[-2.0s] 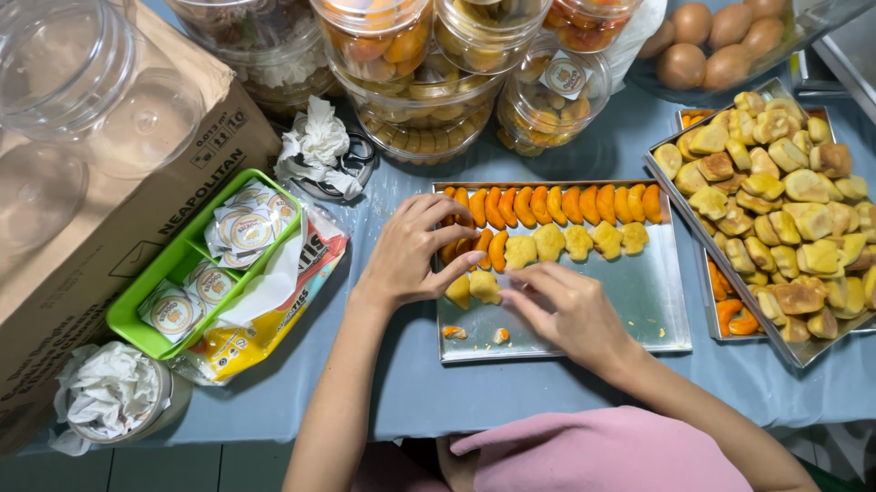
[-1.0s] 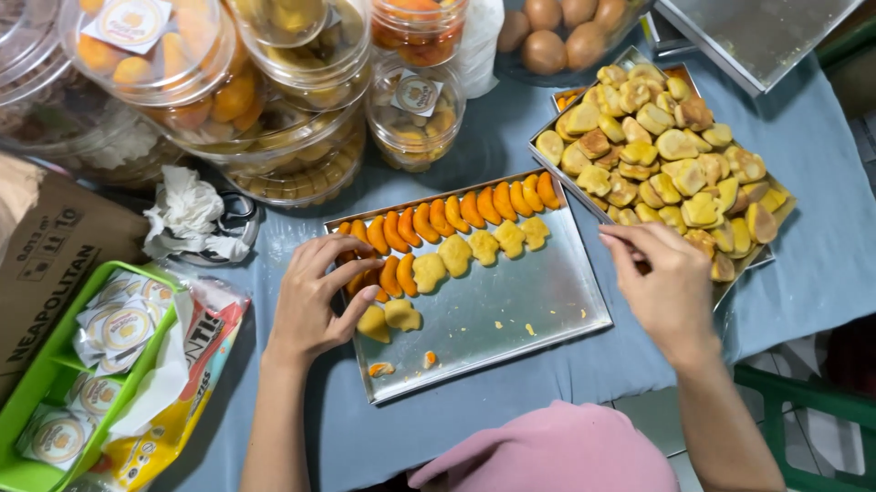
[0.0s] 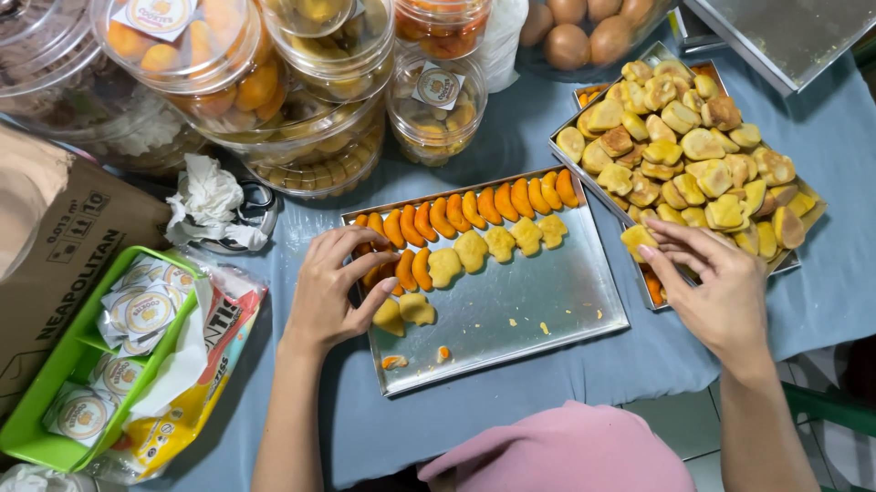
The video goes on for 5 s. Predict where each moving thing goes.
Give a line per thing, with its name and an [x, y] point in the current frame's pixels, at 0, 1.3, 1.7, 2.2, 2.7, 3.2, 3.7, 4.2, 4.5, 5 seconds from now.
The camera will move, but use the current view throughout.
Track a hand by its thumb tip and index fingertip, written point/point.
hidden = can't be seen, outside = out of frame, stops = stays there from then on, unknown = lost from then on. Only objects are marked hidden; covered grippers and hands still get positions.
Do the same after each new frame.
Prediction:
yellow shaped cookie: [638, 242] [571, 225] stops
left hand: [395, 279]/[394, 260] [417, 284]/[405, 255] [447, 278]/[447, 272] [449, 280]/[446, 270] [447, 278]/[445, 274] [445, 283]/[451, 268] [441, 281]/[447, 271] stops
right hand: [640, 257]/[645, 223] [631, 224]/[635, 208] [665, 233]/[669, 222] [678, 214]/[690, 196] [705, 184]/[721, 162] [671, 178]/[676, 165] [465, 273]/[458, 244] [464, 274]/[457, 241] stops

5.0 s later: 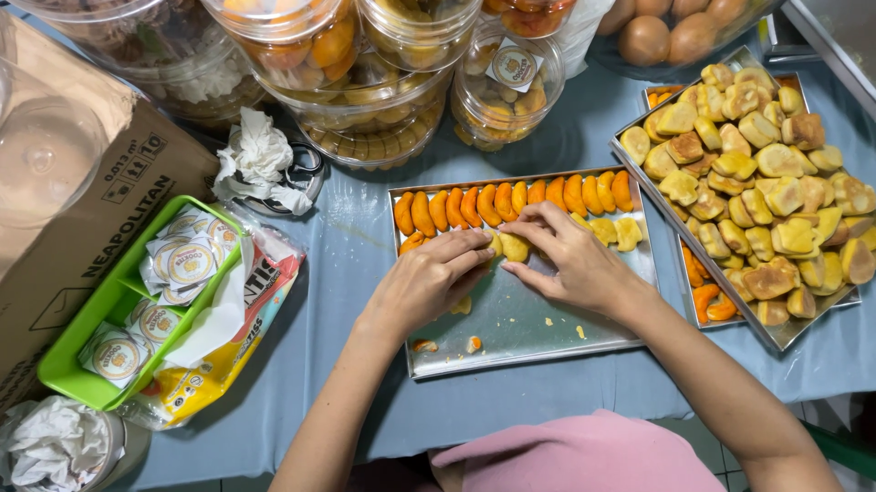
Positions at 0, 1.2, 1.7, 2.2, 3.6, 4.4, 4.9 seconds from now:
small yellow shaped cookie: hidden hidden hidden hidden hidden [817, 195] [525, 294]
left hand: [483, 268]/[488, 257] [489, 275]/[495, 257] [490, 280]/[495, 250] [490, 280]/[495, 251] [497, 287]/[501, 245] [425, 242]/[440, 213] [424, 238]/[443, 208]
right hand: [510, 266]/[508, 229] [576, 251]/[573, 226] [613, 256]/[616, 221] [626, 253]/[623, 211] [753, 196]/[794, 166] [809, 194]/[828, 161] [519, 300]/[516, 275]

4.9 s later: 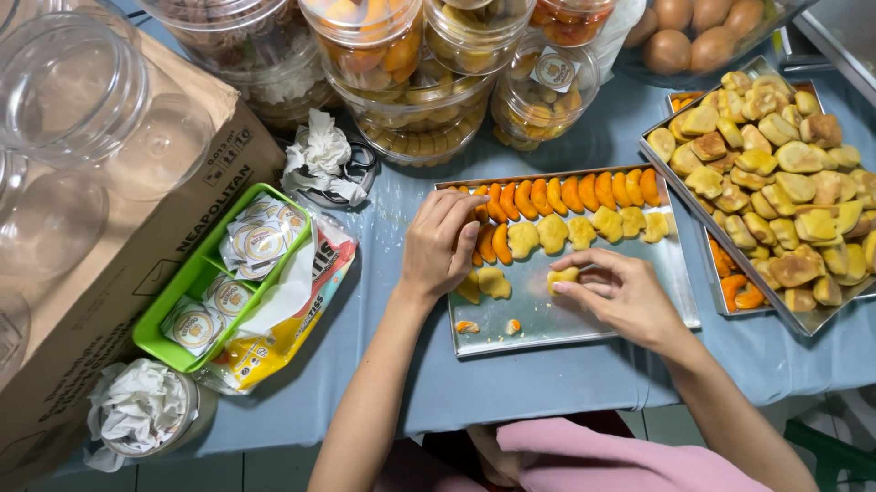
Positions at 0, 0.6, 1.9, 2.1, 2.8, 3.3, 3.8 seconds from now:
small yellow shaped cookie: [563, 279] [523, 276] [518, 277] [520, 273] [531, 278] [531, 278] hidden
left hand: [473, 224]/[487, 200] [476, 223]/[489, 203] [500, 299]/[496, 286] [500, 297]/[495, 286] [529, 308]/[532, 269] [544, 298]/[545, 258] [558, 269]/[541, 258]
right hand: [556, 286]/[553, 262] [528, 292]/[530, 273] [528, 295]/[524, 276] [527, 290]/[526, 273] [555, 283]/[549, 277] [757, 181]/[755, 160] [758, 166]/[749, 142]

